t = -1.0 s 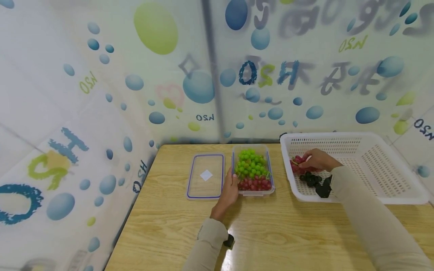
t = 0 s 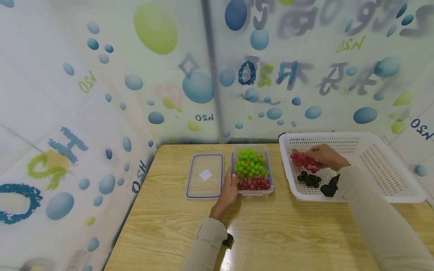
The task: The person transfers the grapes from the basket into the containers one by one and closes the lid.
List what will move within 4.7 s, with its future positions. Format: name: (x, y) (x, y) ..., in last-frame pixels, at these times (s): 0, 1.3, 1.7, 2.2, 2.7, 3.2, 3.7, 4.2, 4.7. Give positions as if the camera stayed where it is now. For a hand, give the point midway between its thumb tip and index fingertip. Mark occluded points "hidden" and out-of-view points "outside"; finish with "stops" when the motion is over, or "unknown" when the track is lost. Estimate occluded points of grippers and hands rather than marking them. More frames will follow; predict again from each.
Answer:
bunch of red grapes: (304, 161) (287, 143) (274, 144) (263, 149) (258, 151) (257, 158) stops
right hand: (302, 157) (285, 137) (273, 138) (262, 141) (257, 146) (254, 154) (249, 156) (258, 149) (286, 144)

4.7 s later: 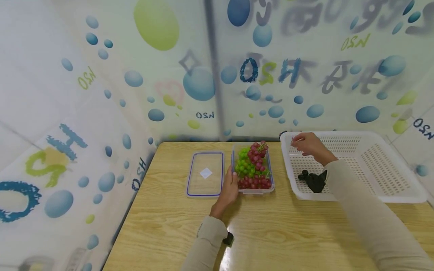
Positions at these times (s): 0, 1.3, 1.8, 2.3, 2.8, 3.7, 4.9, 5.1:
small bunch of black grapes: (307, 178) (305, 179) (303, 174) (302, 162) (292, 152) (258, 160) (248, 173) (248, 173)
right hand: (288, 143) (298, 174) (298, 168) (300, 155) (287, 144) (255, 154) (254, 145) (253, 143)

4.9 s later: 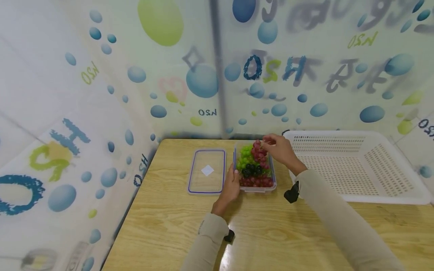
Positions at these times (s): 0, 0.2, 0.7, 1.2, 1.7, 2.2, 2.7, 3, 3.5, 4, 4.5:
left hand: (231, 166) (231, 166) (231, 165) (231, 166) (230, 166) (232, 165) (215, 161) (193, 161) (187, 166) (184, 171) (182, 173)
right hand: (257, 143) (256, 142) (251, 147) (250, 149) (249, 147) (250, 146) (243, 145) (219, 161) (212, 172) (215, 171) (217, 166)

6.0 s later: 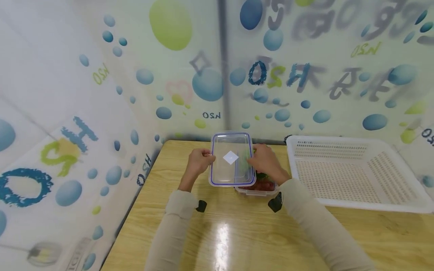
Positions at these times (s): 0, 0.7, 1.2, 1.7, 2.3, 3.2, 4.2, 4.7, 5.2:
clear lid with blue rim: (231, 158) (249, 145) (251, 139) (254, 138) (257, 134) (263, 138) (263, 149) (262, 153) (262, 157)
left hand: (209, 156) (225, 144) (228, 140) (229, 138) (232, 136) (236, 139) (235, 143) (236, 148) (237, 152)
right hand: (248, 156) (269, 146) (272, 143) (274, 142) (276, 139) (279, 139) (279, 147) (275, 151) (275, 154)

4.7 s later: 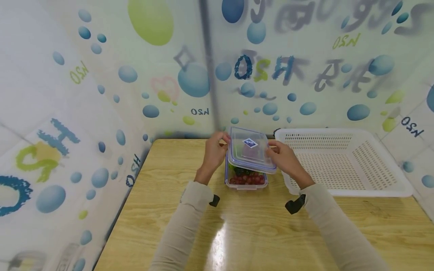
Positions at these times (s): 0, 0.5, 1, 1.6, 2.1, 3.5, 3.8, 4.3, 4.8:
clear lid with blue rim: (250, 148) (250, 152) (247, 156) (245, 157) stops
left hand: (225, 144) (226, 148) (225, 151) (228, 146) (229, 148) (228, 151) (227, 150) (222, 151) (223, 154)
right hand: (263, 145) (264, 148) (260, 151) (259, 153) (258, 148) (257, 151) (259, 150) (261, 152) (263, 152)

